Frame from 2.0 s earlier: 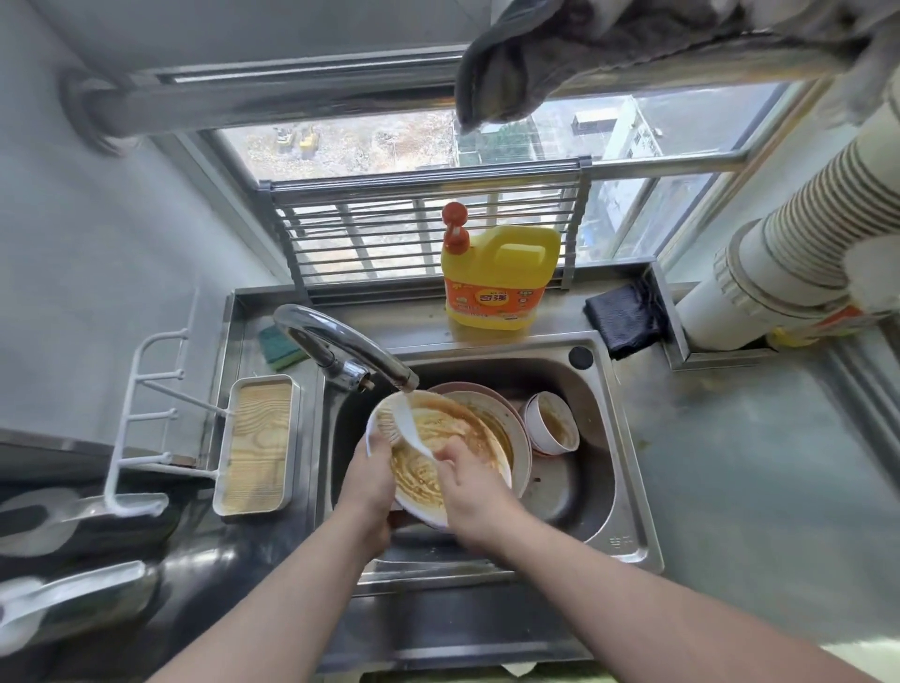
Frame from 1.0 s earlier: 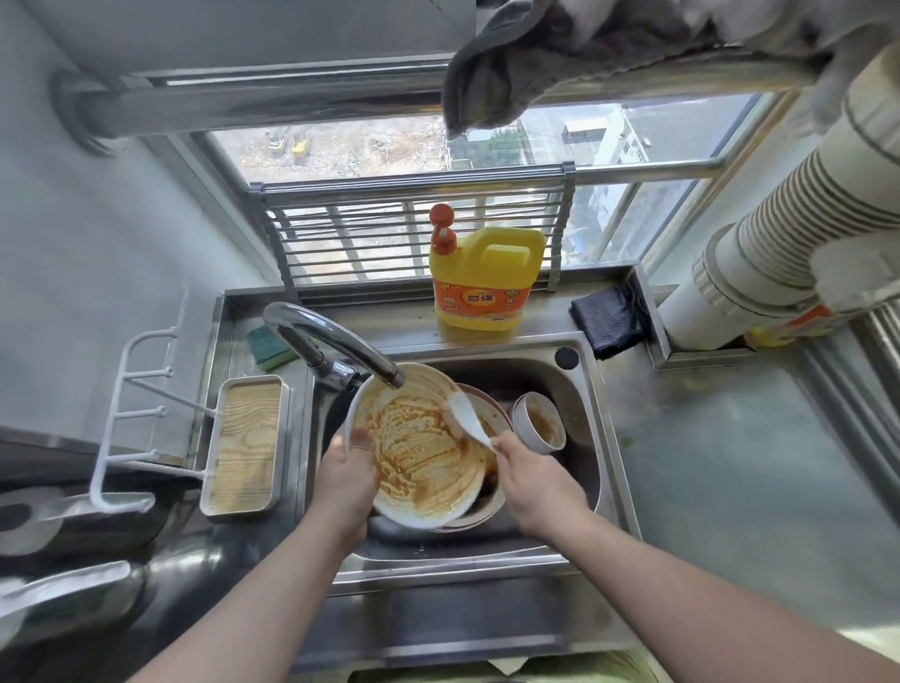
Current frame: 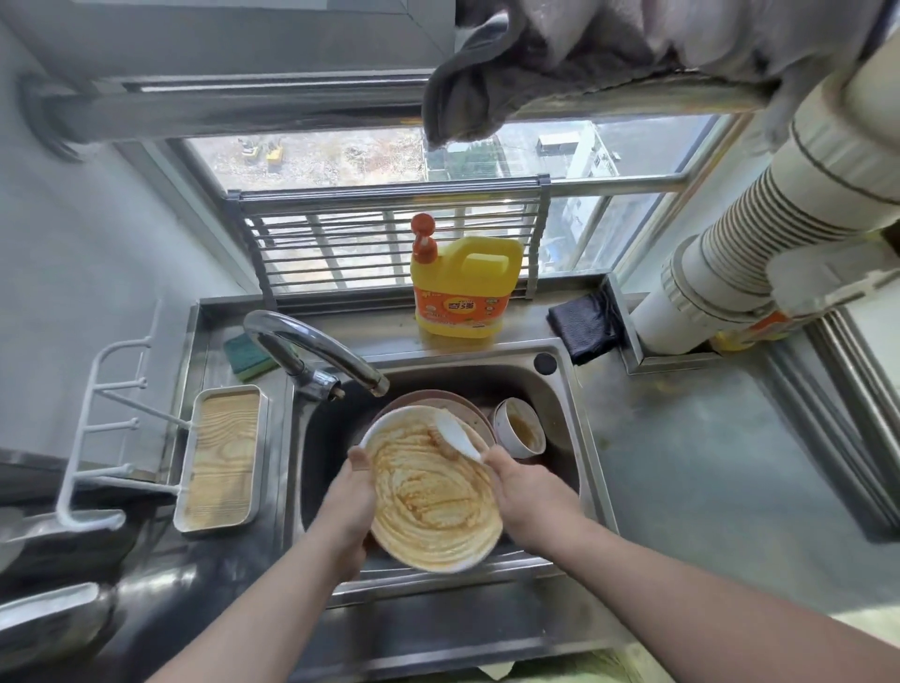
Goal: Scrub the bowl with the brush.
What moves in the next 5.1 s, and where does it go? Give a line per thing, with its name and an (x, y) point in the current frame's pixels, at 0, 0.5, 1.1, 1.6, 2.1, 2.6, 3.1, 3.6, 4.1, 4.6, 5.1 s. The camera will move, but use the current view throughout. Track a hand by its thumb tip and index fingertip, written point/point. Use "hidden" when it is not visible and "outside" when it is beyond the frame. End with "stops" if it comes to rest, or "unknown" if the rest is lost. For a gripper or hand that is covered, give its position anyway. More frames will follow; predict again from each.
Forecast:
white dish brush: (464, 445) (432, 412) (479, 446) (644, 418) (644, 414) (491, 443) (498, 448) (466, 433) (480, 432) (412, 481) (399, 516)
large white bowl: (432, 490) (426, 468) (412, 444) (593, 448) (605, 443) (620, 433) stops
cream bowl: (469, 424) (469, 424) (469, 424) (469, 424) (469, 424) (455, 443) (447, 441) (444, 442) (424, 482) (394, 468) (377, 460)
left hand: (356, 438)/(388, 449) (362, 445)/(389, 445) (347, 415)/(366, 420) (527, 454)/(525, 436) (544, 464)/(548, 439) (379, 459)/(390, 435) (378, 453)/(384, 430) (385, 479)/(386, 456) (360, 512)/(381, 501) (346, 458)/(357, 431) (324, 471)/(346, 466)
right hand: (490, 468)/(486, 467) (457, 437)/(449, 441) (506, 468)/(500, 469) (645, 472)/(661, 482) (657, 462)/(664, 470) (509, 492)/(530, 512) (528, 495)/(530, 502) (485, 475)/(487, 480) (487, 476)/(495, 493) (463, 506)/(436, 481) (432, 534)/(425, 536)

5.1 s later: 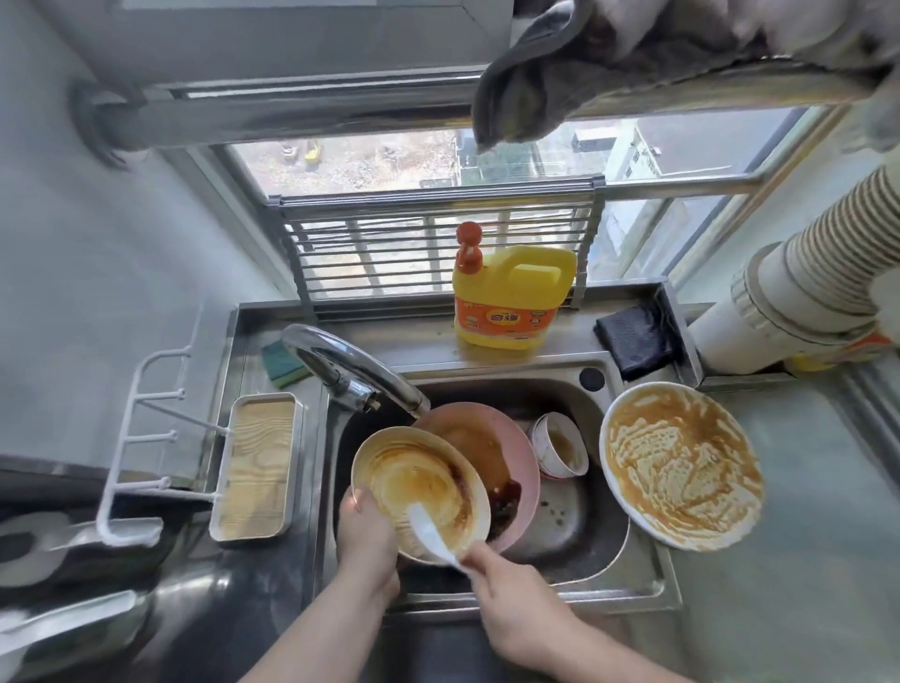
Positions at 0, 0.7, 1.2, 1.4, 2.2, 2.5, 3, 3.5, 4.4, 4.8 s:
white dish brush: (436, 542) (488, 493) (450, 525) (500, 486) (449, 538) (441, 446) (482, 515) (476, 516) (421, 505) (407, 489)
cream bowl: (419, 493) (423, 483) (446, 478) (443, 475) (454, 481) (472, 495) (425, 473) (433, 461) (470, 506) (451, 482)
left hand: (359, 488)/(381, 482) (353, 485)/(371, 481) (370, 468)/(390, 461) (365, 465)/(381, 458) (373, 456)/(391, 448) (391, 457)/(412, 440) (356, 446)/(362, 424) (366, 427)/(375, 403) (372, 450)/(412, 451) (363, 440)/(389, 446)
right hand: (471, 564)/(463, 566) (525, 524)/(513, 519) (490, 557)/(479, 551) (536, 520)/(521, 514) (491, 568)/(482, 562) (476, 476)/(462, 471) (521, 544)/(509, 540) (516, 555)/(505, 542) (450, 537)/(442, 539) (429, 514)/(418, 517)

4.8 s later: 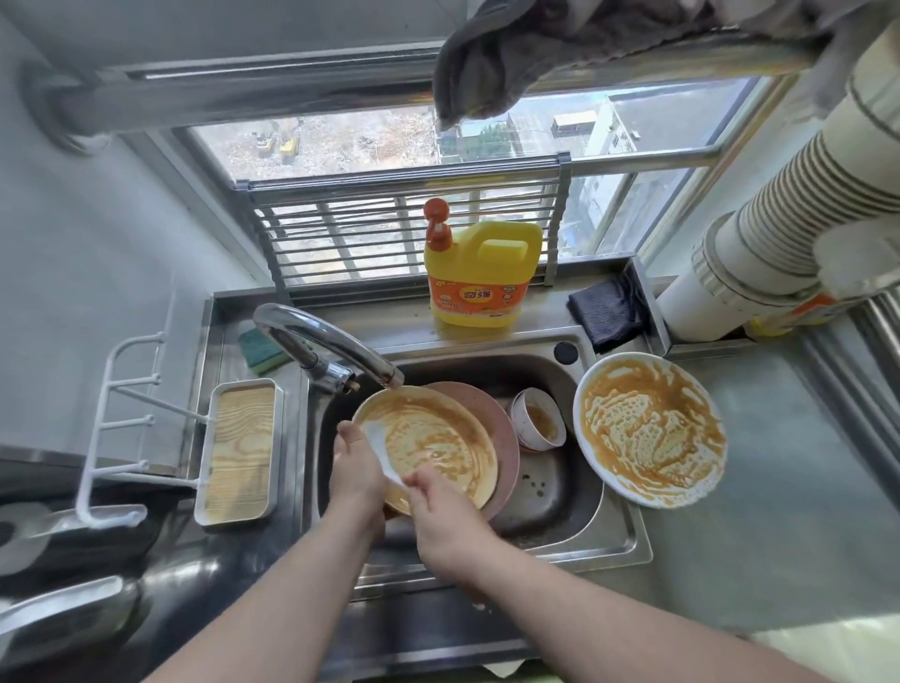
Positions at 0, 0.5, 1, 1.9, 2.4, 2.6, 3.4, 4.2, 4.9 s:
white dish brush: (387, 462) (419, 502) (412, 438) (421, 454) (456, 455) (452, 508) (707, 415) (482, 430) (475, 430)
cream bowl: (426, 449) (426, 431) (439, 459) (440, 494) (437, 464) (414, 458) (642, 442) (663, 429) (663, 429)
pink bowl: (495, 437) (495, 437) (495, 437) (495, 437) (495, 437) (495, 437) (495, 437) (459, 439) (444, 443)
left hand: (343, 418)/(369, 424) (360, 423)/(376, 408) (362, 441)/(386, 438) (370, 477)/(395, 471) (360, 452)/(377, 441) (343, 447)/(354, 439) (591, 428)/(580, 411) (391, 455)/(376, 445) (392, 460)/(382, 452)
right hand: (409, 485)/(399, 488) (456, 538)/(450, 528) (442, 464)/(431, 459) (454, 478)/(438, 472) (490, 483)/(480, 482) (489, 533)/(485, 534) (722, 459)/(744, 470) (510, 466)/(510, 464) (508, 472)/(506, 467)

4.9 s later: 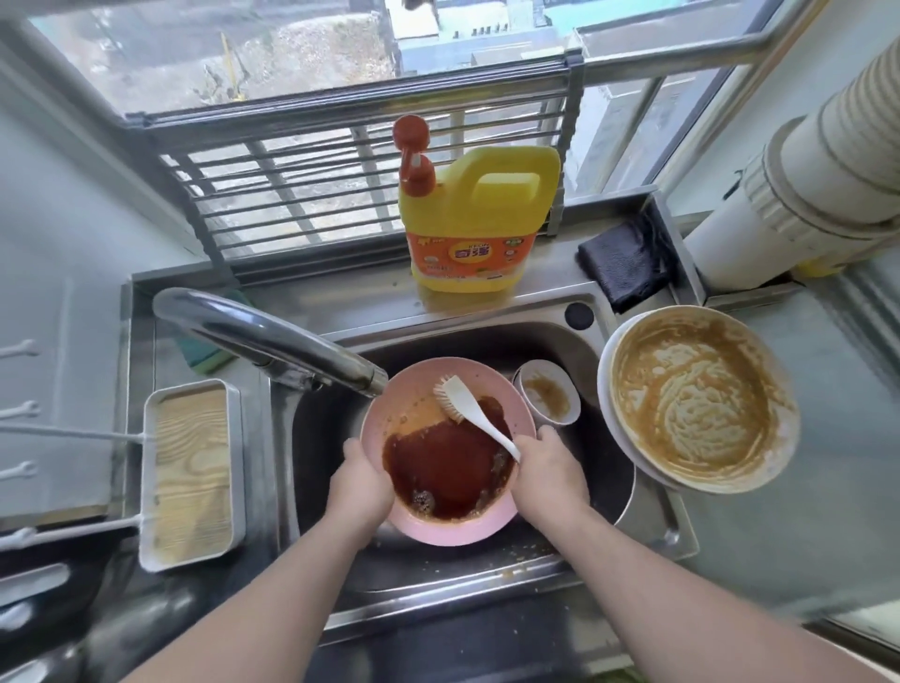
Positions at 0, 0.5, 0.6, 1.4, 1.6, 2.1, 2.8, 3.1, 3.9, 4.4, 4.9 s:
white dish brush: (477, 415) (528, 413) (541, 425) (449, 506) (422, 433) (478, 431) (481, 475) (480, 480) (414, 480) (392, 512) (441, 548)
pink bowl: (447, 451) (394, 512) (394, 519) (456, 515) (486, 525) (418, 505) (391, 491) (405, 494) (478, 518) (446, 513) (416, 466)
left hand: (382, 460)/(370, 451) (348, 493)/(347, 465) (346, 493)/(337, 460) (377, 495)/(350, 448) (367, 483)/(378, 452) (340, 492)/(348, 467) (322, 483)/(329, 463) (326, 465)/(327, 442) (381, 439)/(361, 411) (316, 418)/(347, 408) (309, 431)/(297, 402)
right hand: (520, 461)/(517, 455) (553, 459)/(576, 488) (569, 461)/(590, 497) (516, 533)/(485, 516) (476, 459)/(454, 445) (517, 451)/(498, 451) (533, 495)/(514, 498) (525, 501)/(505, 504) (464, 505)/(445, 514) (458, 531)/(439, 540) (508, 559)/(490, 556)

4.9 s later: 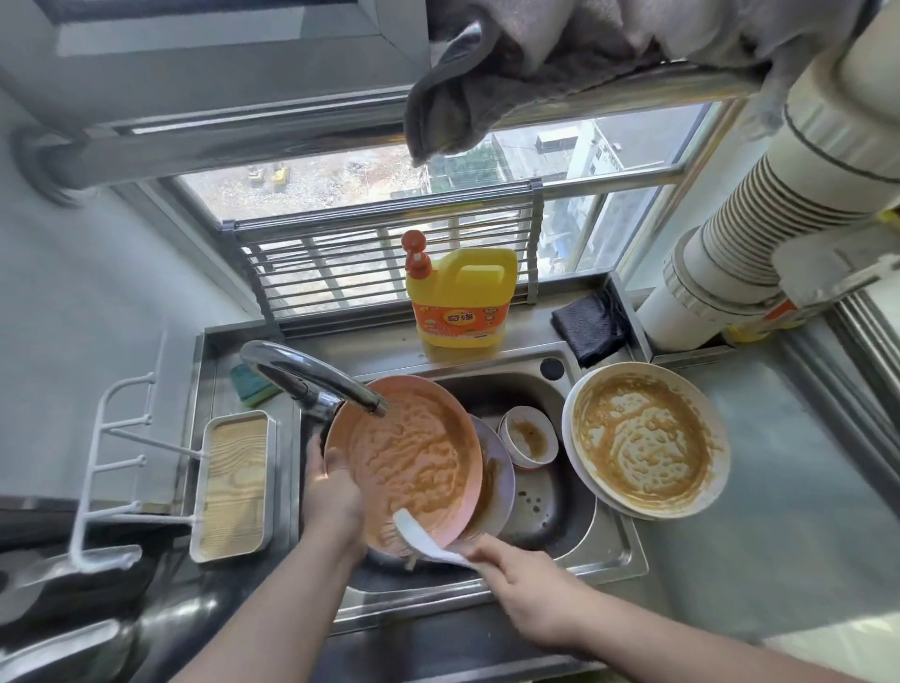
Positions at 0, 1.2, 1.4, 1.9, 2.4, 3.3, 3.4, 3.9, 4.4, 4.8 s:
white dish brush: (425, 544) (464, 453) (449, 513) (465, 483) (413, 426) (435, 513) (440, 512) (370, 499) (381, 527) (426, 531)
pink bowl: (404, 463) (411, 462) (406, 459) (405, 476) (384, 498) (396, 460) (395, 466) (405, 488) (404, 470) (380, 469)
left hand: (330, 452)/(322, 429) (372, 423)/(383, 430) (357, 443)/(381, 421) (353, 439)/(362, 407) (366, 434)/(377, 410) (355, 444)/(366, 409) (347, 450)/(355, 414) (335, 465)/(351, 452) (328, 461)/(332, 449) (307, 463)/(316, 447)
right hand: (476, 553)/(463, 553) (518, 482)/(487, 460) (483, 540)/(477, 530) (503, 510)/(491, 500) (494, 416)/(428, 415) (468, 526)/(462, 525) (476, 528)/(468, 528) (407, 527)/(396, 538) (430, 550)/(420, 547) (480, 541)/(471, 535)

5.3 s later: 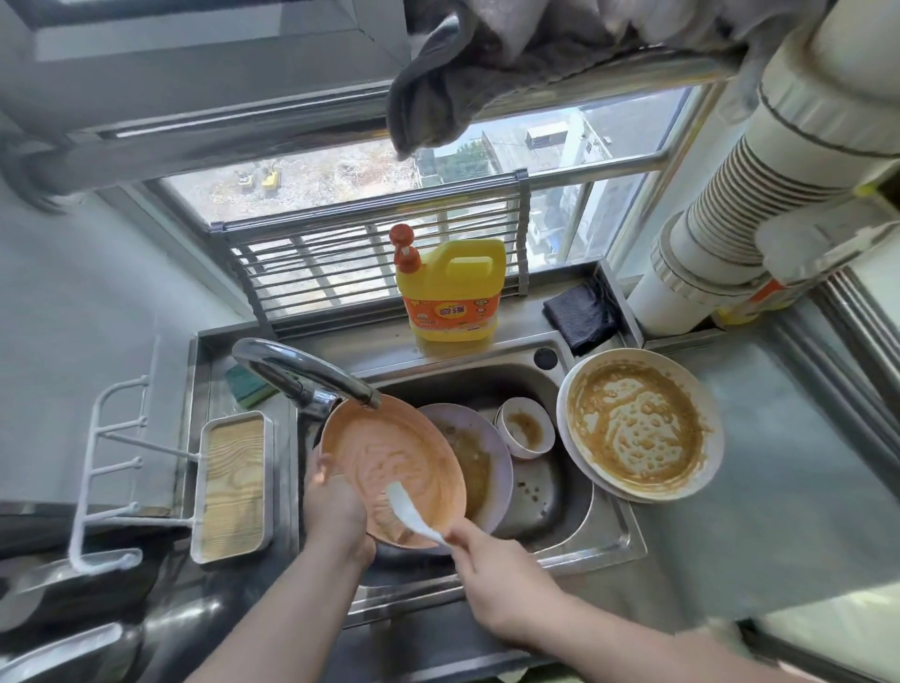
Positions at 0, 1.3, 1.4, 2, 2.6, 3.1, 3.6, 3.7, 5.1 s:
white dish brush: (412, 517) (484, 370) (515, 368) (715, 393) (452, 436) (457, 434) (477, 430) (477, 430) (412, 467)
pink bowl: (392, 470) (438, 433) (465, 433) (647, 425) stops
lavender bowl: (475, 466) (475, 466) (475, 466) (475, 466) (428, 448) (412, 450) (423, 495) (422, 499) (411, 449)
left hand: (332, 466)/(341, 440) (351, 434)/(364, 425) (369, 425)/(393, 422) (540, 427)/(541, 411) (383, 514)/(378, 500) (379, 501)/(368, 479) (369, 506)/(378, 509) (369, 505)/(378, 513) (367, 462)/(347, 432)
right hand: (456, 544)/(450, 543) (508, 409)/(526, 406) (551, 411)/(564, 409) (737, 444)/(754, 466) (494, 470)/(489, 470) (495, 473)/(493, 482) (516, 479)/(507, 484) (513, 477)/(508, 485) (446, 495)/(435, 503)

